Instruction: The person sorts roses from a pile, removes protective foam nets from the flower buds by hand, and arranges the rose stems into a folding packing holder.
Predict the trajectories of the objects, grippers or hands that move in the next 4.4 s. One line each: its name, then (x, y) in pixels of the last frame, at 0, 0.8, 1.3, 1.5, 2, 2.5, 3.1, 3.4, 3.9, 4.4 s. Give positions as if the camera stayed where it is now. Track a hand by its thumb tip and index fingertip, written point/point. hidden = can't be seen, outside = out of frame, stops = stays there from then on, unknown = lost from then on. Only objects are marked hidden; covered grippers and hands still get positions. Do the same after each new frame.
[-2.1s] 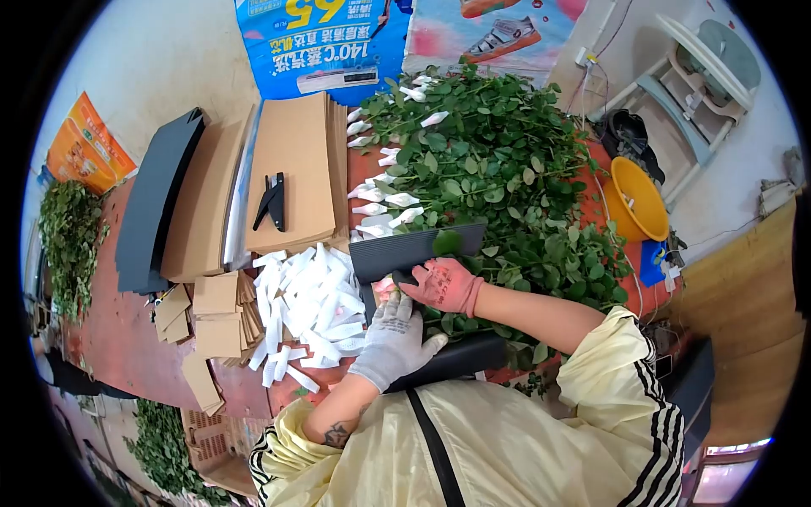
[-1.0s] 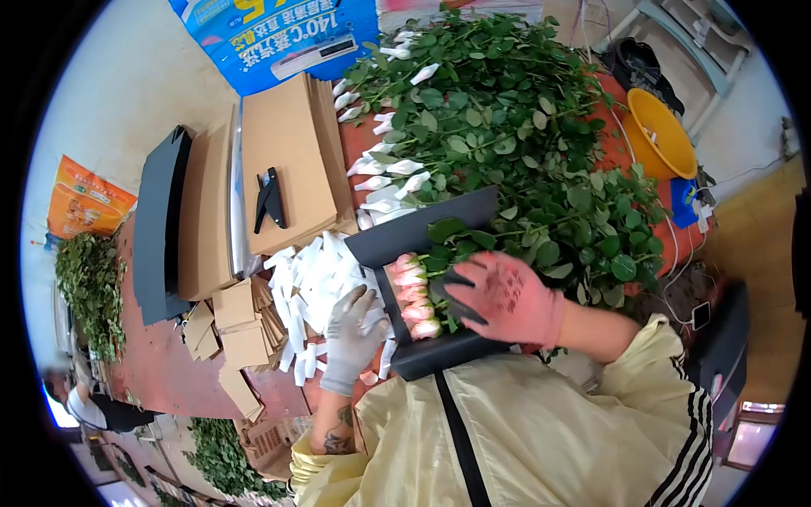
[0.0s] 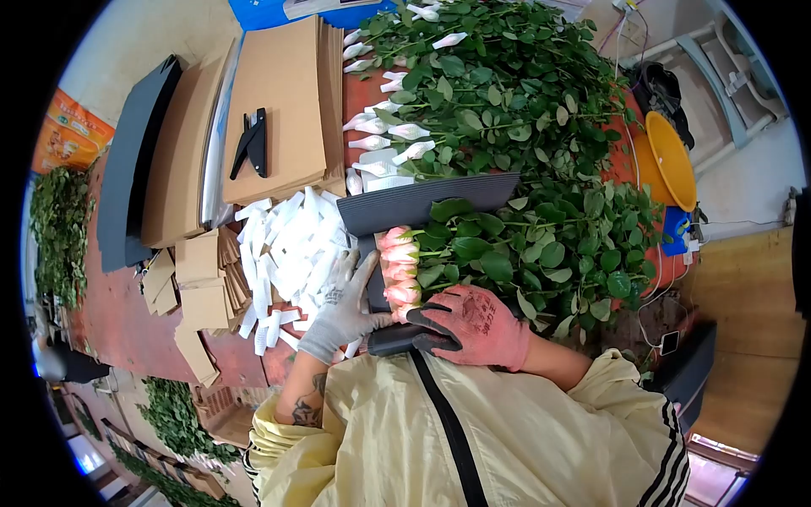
left hand: (395, 319)/(371, 252) (439, 346)/(415, 298) (439, 331)/(404, 284) (439, 329)/(400, 283) (437, 331)/(402, 282) (436, 313)/(406, 267) (437, 335)/(410, 296) (420, 333)/(410, 302) (412, 330)/(408, 302) (428, 340)/(417, 314)
right hand: (436, 352)/(421, 311) (434, 287)/(440, 271) (431, 277)/(425, 264) (436, 266)/(434, 251) (428, 260)/(425, 247) (430, 249)/(426, 236) (417, 247)/(415, 238) (409, 246)/(402, 239) (429, 242)/(418, 228) (418, 278)/(415, 241)

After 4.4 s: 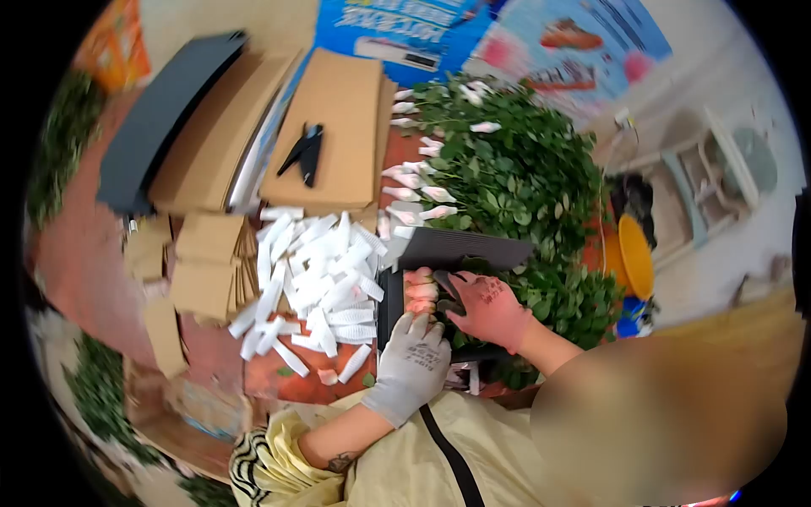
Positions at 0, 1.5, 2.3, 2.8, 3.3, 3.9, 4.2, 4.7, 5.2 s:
small brown cardboard piece: hidden (212, 292) (425, 305) (425, 303) (425, 309) (279, 231) (302, 254) (295, 250) (295, 250)
black corrugated folding holder: (450, 294) (465, 314) (451, 320) (451, 320) (451, 320) (445, 318) (447, 334) (434, 307) (425, 307)
left hand: (448, 363)/(440, 341) (290, 379)/(241, 258) (441, 340)/(443, 309) (442, 345)/(443, 318) (416, 333)/(447, 316) (305, 279)/(300, 247) (343, 313)/(328, 256) (406, 296)/(385, 283) (405, 286)/(392, 301)
right hand: (451, 309)/(453, 278) (501, 391)/(498, 359) (457, 312)/(460, 310) (496, 267)/(494, 239) (535, 323)/(540, 295) (503, 410)/(497, 379) (524, 355)/(526, 338) (482, 343)/(477, 327) (454, 338)/(445, 304)

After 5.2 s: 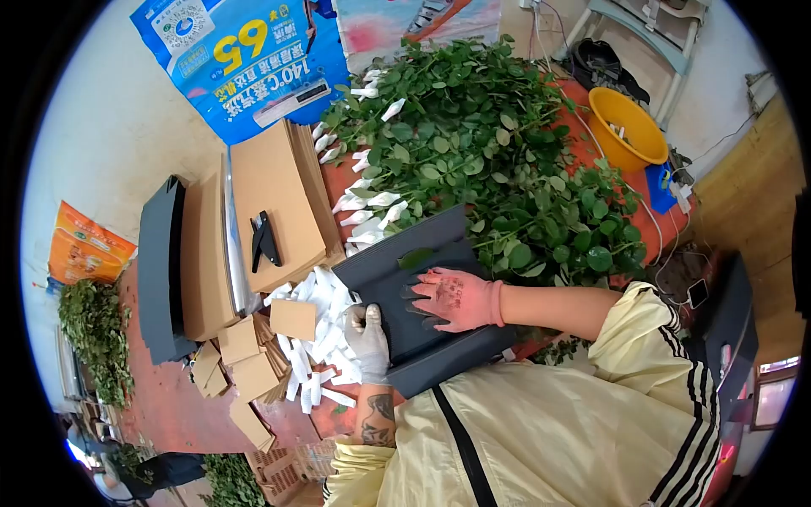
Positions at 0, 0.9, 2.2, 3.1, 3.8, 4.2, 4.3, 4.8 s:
black plier stapler: (264, 241) (264, 241) (264, 241) (264, 241) (264, 241) (274, 241) (273, 241) (308, 316)
left hand: (373, 306)/(371, 322) (377, 339)/(376, 333) (419, 318)/(420, 290) (377, 304)/(377, 320) (255, 252)/(252, 237) (278, 250)/(285, 229) (280, 245)/(279, 220) (291, 325)/(271, 313)
right hand: (437, 328)/(416, 302) (420, 312)/(407, 298) (490, 282)/(482, 264) (424, 334)/(406, 306) (427, 337)/(414, 304) stops

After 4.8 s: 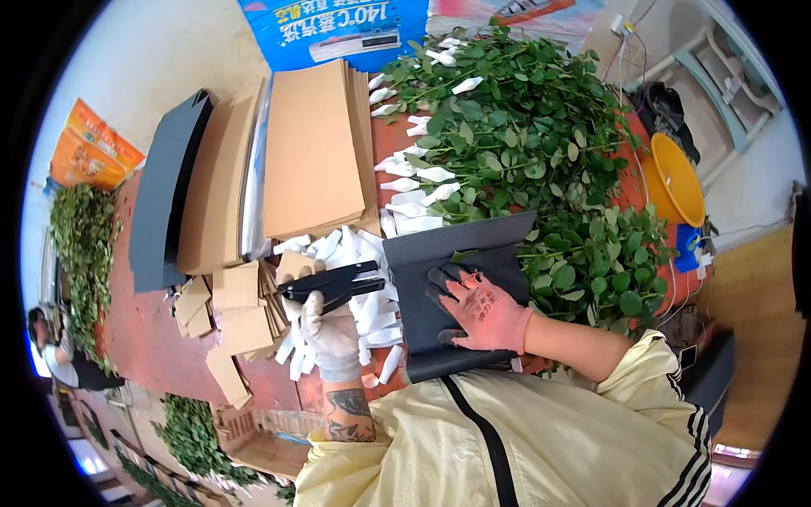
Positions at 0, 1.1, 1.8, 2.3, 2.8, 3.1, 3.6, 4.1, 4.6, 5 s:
black plier stapler: (332, 284) (344, 262) (325, 227) (313, 173) stops
small brown cardboard piece: (295, 269) (295, 269) (295, 269) (295, 269) (317, 285) (310, 265) (452, 346) (448, 306) (442, 305) (441, 303)
left hand: (315, 294)/(291, 273) (338, 271)/(308, 240) (317, 202)/(304, 186) (331, 216)/(326, 185) (299, 299)/(309, 266) (296, 274)/(306, 253) (428, 371)/(428, 347) (447, 370)/(447, 338) (447, 365)/(448, 334) (454, 366)/(453, 330)
right hand: (454, 339)/(451, 296) (449, 341)/(450, 299) (451, 340)/(444, 297) (451, 341)/(447, 297) (452, 339)/(447, 294) (454, 339)/(445, 294) (477, 341)/(468, 319) (467, 297)/(478, 292) (464, 302)/(483, 290) (472, 304)/(488, 288)

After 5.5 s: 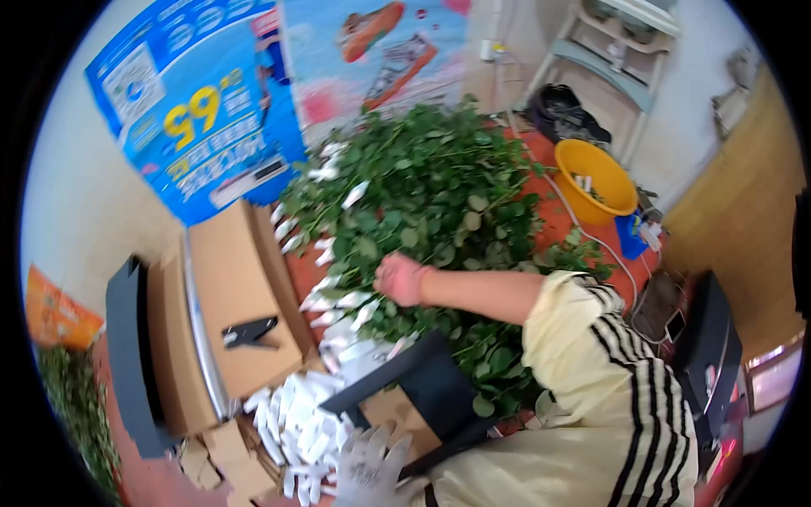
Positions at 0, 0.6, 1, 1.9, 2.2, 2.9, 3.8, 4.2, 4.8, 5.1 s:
bunch of roses in foam nets: (395, 281) (456, 152) (559, 82) (443, 185) (388, 294) (402, 232) (434, 227) (580, 120) (721, 143) (717, 150)
leafy stem without a bud: hidden hidden hidden hidden hidden hidden hidden hidden (477, 202) (437, 169)
left hand: (422, 476)/(403, 440) (342, 307)/(338, 284) (359, 297)/(350, 288) (356, 316)/(351, 300) (351, 277)/(358, 274) (344, 280)/(344, 264) (415, 280)/(412, 265) (436, 265)/(439, 248) (389, 250)/(388, 235) (290, 202)/(292, 192)
right hand: (400, 294)/(388, 282) (457, 160)/(438, 130) (545, 91)/(537, 63) (459, 191)/(440, 160) (407, 271)/(379, 249) (413, 225)/(397, 198) (447, 227)/(431, 185) (604, 101)/(566, 77) (755, 169)/(740, 135) (765, 155)/(757, 133)

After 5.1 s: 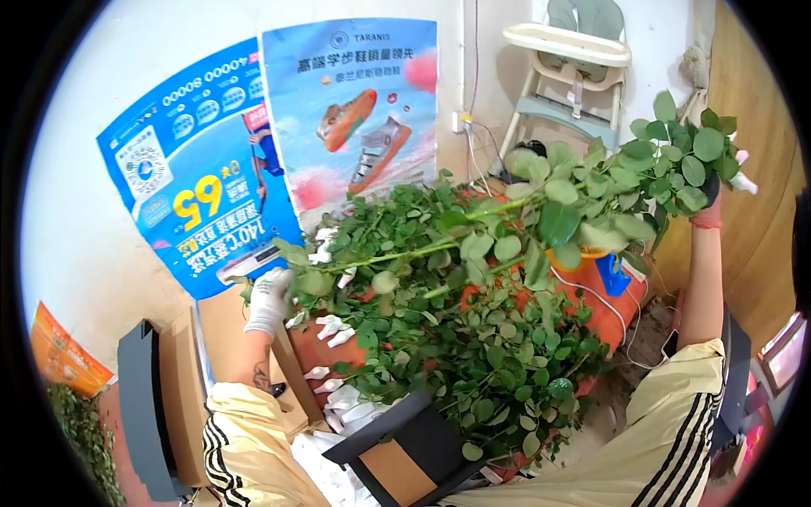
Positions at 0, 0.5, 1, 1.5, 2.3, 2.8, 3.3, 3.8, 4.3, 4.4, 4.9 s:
bunch of roses in foam nets: (672, 171) (692, 154) (428, 439) (430, 438) (432, 436) (432, 436) (426, 447) (428, 447) (427, 434) (426, 441) (416, 459)
leafy stem without a bud: (412, 251) (150, 327) (133, 493) (495, 336) (576, 447) (575, 468) hidden hidden hidden hidden hidden
single rose in foam net: hidden hidden hidden hidden hidden hidden (433, 482) (444, 473) (475, 457) (474, 478) (441, 474)
left hand: (290, 287)/(291, 278) (159, 404)/(156, 394) outside/(187, 499) (488, 493)/(482, 469) (536, 503)/(510, 456) outside/(412, 493) (385, 499)/(369, 478) (381, 487)/(363, 471) (380, 482)/(361, 467) (380, 483)/(362, 466) outside/(383, 505)
right hand: (717, 156)/(707, 138) (651, 193)/(654, 157) (424, 454)/(403, 441) outside/(563, 449) (575, 498)/(583, 490) (567, 487)/(577, 479) (464, 472)/(440, 449) (482, 443)/(455, 422) (551, 427)/(529, 420) (562, 446)/(543, 442) (502, 442)/(481, 434)

